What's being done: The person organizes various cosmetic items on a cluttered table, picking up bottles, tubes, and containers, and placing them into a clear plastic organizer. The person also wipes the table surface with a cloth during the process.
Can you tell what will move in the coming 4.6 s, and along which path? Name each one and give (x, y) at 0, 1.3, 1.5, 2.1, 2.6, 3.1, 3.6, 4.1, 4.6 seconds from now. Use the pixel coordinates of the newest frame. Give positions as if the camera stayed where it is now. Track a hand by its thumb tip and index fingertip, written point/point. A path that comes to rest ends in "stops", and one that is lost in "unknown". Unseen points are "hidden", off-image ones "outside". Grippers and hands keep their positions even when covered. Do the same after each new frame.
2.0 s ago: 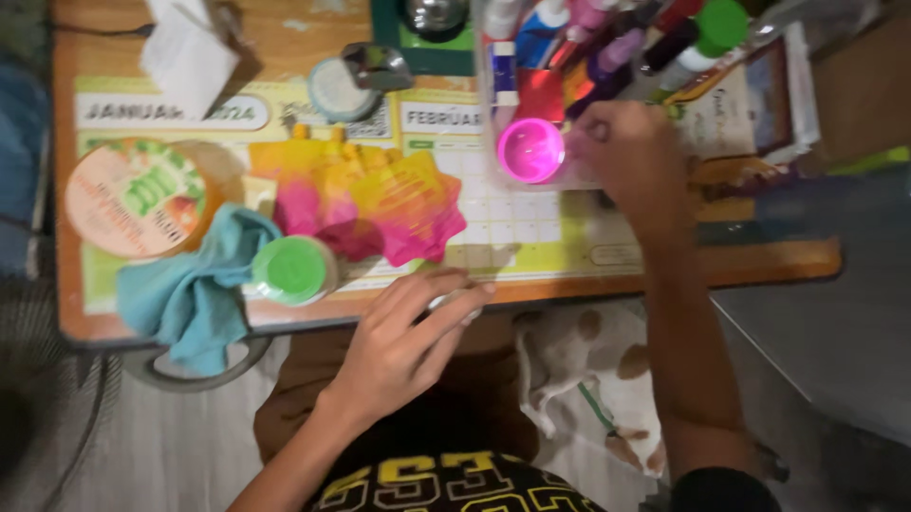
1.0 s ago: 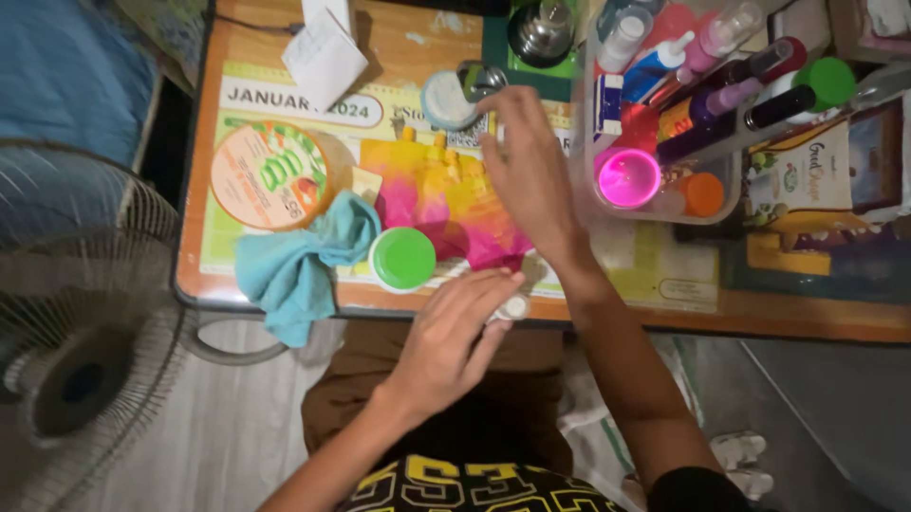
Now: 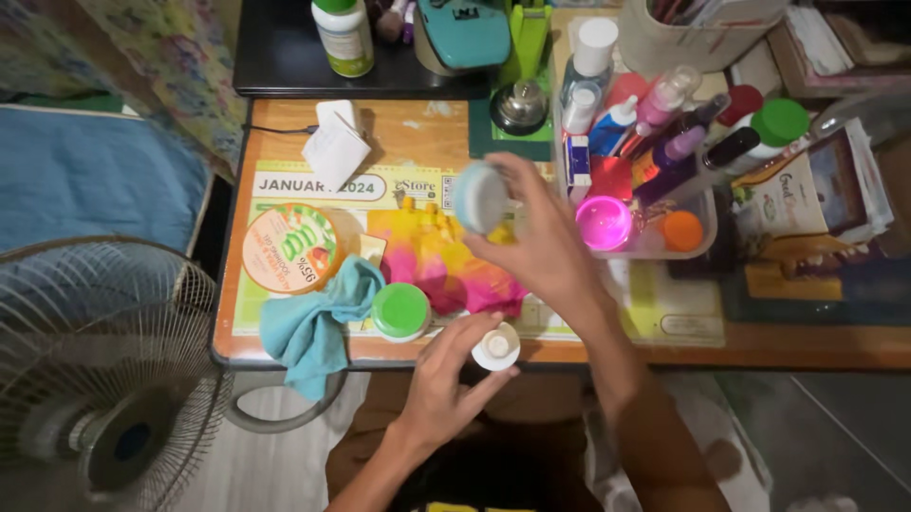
round light-blue jar: (481, 198) (622, 161) (728, 171) (622, 160) (603, 169) (598, 171) (611, 172) stops
white spray bottle: (495, 347) (513, 329) (514, 325) (518, 328) (517, 325) (515, 325) (512, 327) (513, 330) (600, 316)
left hand: (513, 370)/(496, 316) (528, 352)/(516, 300) (527, 347)/(515, 296) (530, 350)/(520, 302) (529, 346)/(517, 299) (528, 346)/(517, 300) (520, 349)/(508, 300) (514, 357)/(499, 304) (547, 356)/(544, 310)
right hand: (469, 239)/(492, 158) (607, 198)/(649, 155) (704, 220)/(765, 172) (606, 194)/(643, 156) (608, 197)/(606, 170) (599, 202)/(605, 173) (648, 210)/(650, 192) (502, 361)/(519, 306) (583, 340)/(615, 296)

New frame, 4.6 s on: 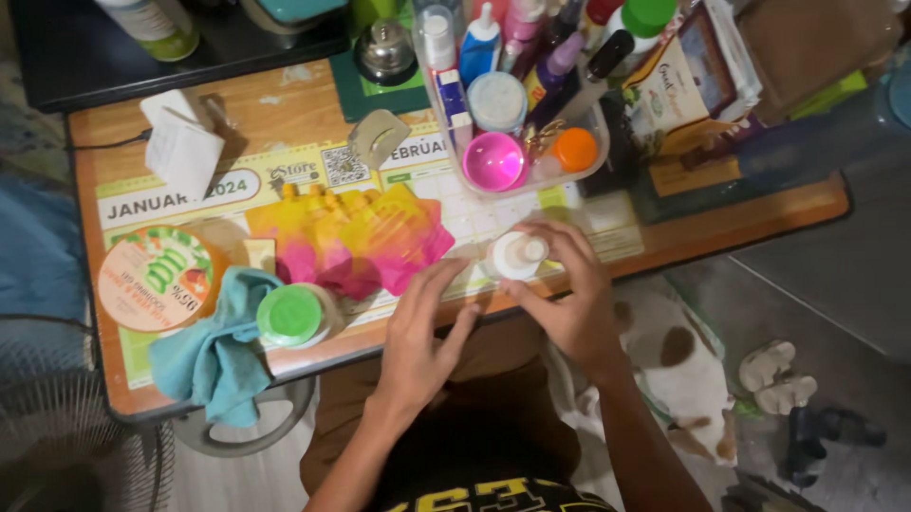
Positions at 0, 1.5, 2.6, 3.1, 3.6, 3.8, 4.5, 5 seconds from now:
white spray bottle: (515, 255) (583, 234) (661, 173) outside (500, 238) (490, 234) stops
left hand: (474, 307)/(459, 262) (536, 127)/(540, 128) outside (436, 37)/(446, 1) (440, 47)/(447, 35) (456, 61)/(447, 33) (460, 51)/(446, 19) (413, 34)/(437, 23)
right hand: (505, 283)/(525, 230) (571, 257)/(597, 209) (621, 176)/(662, 109) outside (495, 264)/(513, 205) (484, 262)/(499, 205) (559, 60)/(556, 37) (525, 64)/(530, 57)

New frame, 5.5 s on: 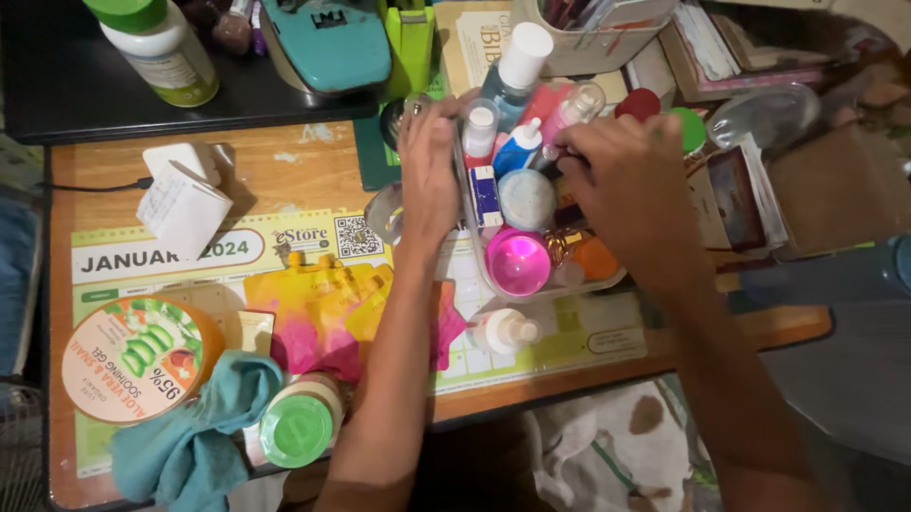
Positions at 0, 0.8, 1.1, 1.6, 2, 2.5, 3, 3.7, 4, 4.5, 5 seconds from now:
pink lip gloss tube: hidden (503, 150) (503, 143) (504, 131) (504, 120) (469, 61) (474, 83) (600, 85) (635, 207) (580, 219) (564, 226)
left hand: (443, 117)/(467, 111) (474, 133)/(468, 121) (472, 132)/(466, 121) (467, 131)/(462, 114) (468, 131)/(461, 118) (477, 129)/(470, 116) (479, 132)/(462, 112) stops
right hand: (561, 165)/(564, 151) (523, 127)/(525, 120) (500, 141)/(513, 135) (498, 137)/(515, 128) (509, 108)/(528, 110) (481, 47)/(499, 26) (482, 74)/(495, 46) (637, 76)/(664, 62) (652, 198)/(667, 163) (586, 219)/(592, 199) (574, 219)/(576, 204)

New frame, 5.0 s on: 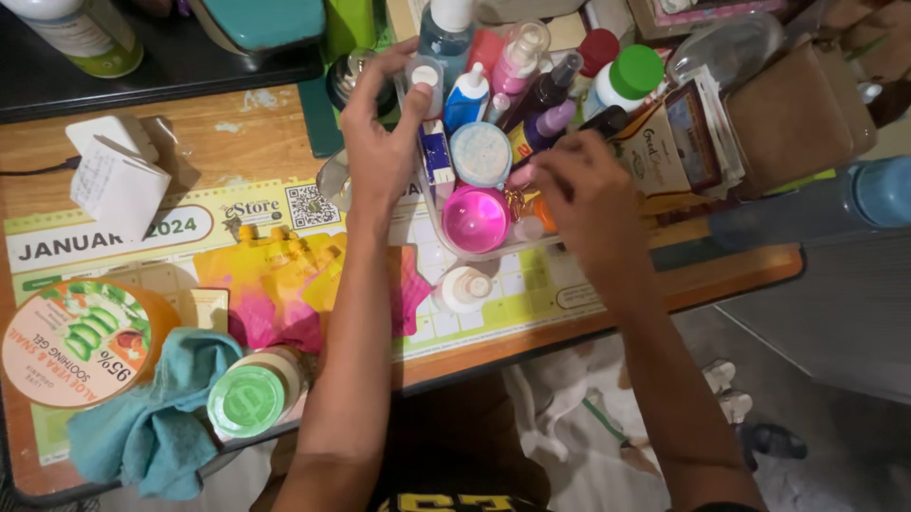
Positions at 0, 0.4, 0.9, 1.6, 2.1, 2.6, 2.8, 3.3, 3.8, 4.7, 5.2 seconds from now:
slim clear tube with silver cap: (497, 108) (498, 107) (525, 82) (607, 154) (601, 167) (611, 163) (595, 143) (536, 158) (526, 160) stops
left hand: (423, 89)/(412, 68) (426, 86)/(417, 64) (425, 85)/(417, 59) (567, 148)/(576, 128) (536, 155)/(546, 151) (533, 139)/(561, 108) (514, 135)/(509, 120) (502, 148)/(495, 127) (532, 155)/(528, 138) (513, 169)/(510, 173) (418, 102)/(419, 77)
right hand: (534, 171)/(534, 154) (508, 110)/(496, 76) (561, 68)/(566, 41) (632, 150)/(653, 128) (630, 160)/(647, 132) (630, 159)/(652, 130) (611, 151)/(626, 124) (543, 157)/(543, 132) (541, 161)/(546, 141) (559, 200)/(554, 184) (546, 200)/(540, 181)

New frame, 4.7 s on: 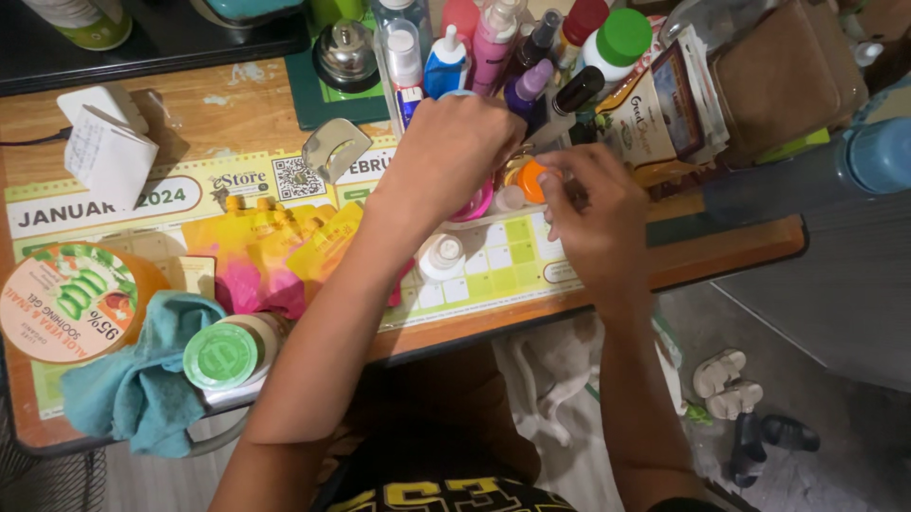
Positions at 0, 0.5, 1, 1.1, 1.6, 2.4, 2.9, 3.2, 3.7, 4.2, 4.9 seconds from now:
white spray bottle: (441, 255) (441, 255) (441, 255) (441, 255) (441, 255) (441, 255) (441, 255) (453, 260) (453, 31) (454, 50) (447, 63)
blue tube with white nozzle: (446, 65) (446, 65) (444, 65) (445, 57) outside hidden hidden hidden hidden hidden hidden
white bottle with pink cap: hidden hidden hidden hidden hidden (483, 5) (352, 91) (320, 91) (329, 105) (344, 96) outside
left hand: (499, 145)/(496, 149) (393, 71)/(392, 43) (446, 54)/(444, 23) (469, 60)/(471, 14) outside (311, 59)/(326, 25) (388, 104)/(343, 77) (357, 99)/(315, 79) (369, 111)/(323, 89) (380, 105)/(337, 81) (394, 1)/outside
right hand: (544, 175)/(540, 159) (529, 175)/(523, 156) (561, 109)/(563, 93) (568, 72)/(555, 52) (530, 3)/outside (519, 30)/(540, 17) (443, 260)/(429, 198) (473, 260)/(462, 238) outside (467, 8)/outside (453, 38)/(451, 2)

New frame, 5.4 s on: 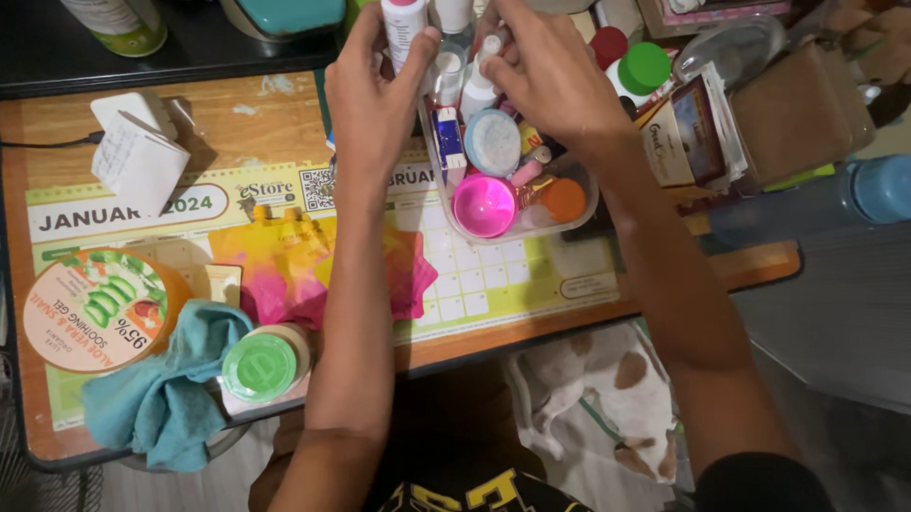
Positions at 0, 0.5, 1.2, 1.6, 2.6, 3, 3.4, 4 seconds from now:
white bottle with pink cap: (404, 26) (390, 29) (410, 37) (504, 27) (528, 85) (526, 80) (603, 8) outside
left hand: (431, 32)/(404, 13) (424, 44)/(394, 25) (449, 57)/(407, 27) (540, 59)/outside (479, 152)/(501, 143) (476, 150)/(486, 152) (481, 140)/(501, 117) (478, 136)/(487, 119)
right hand: (479, 61)/(483, 23) outside outside/(535, 1) (580, 11)/(584, 3) (533, 90)/(543, 49) (526, 78)/(548, 39) outside (618, 8)/outside

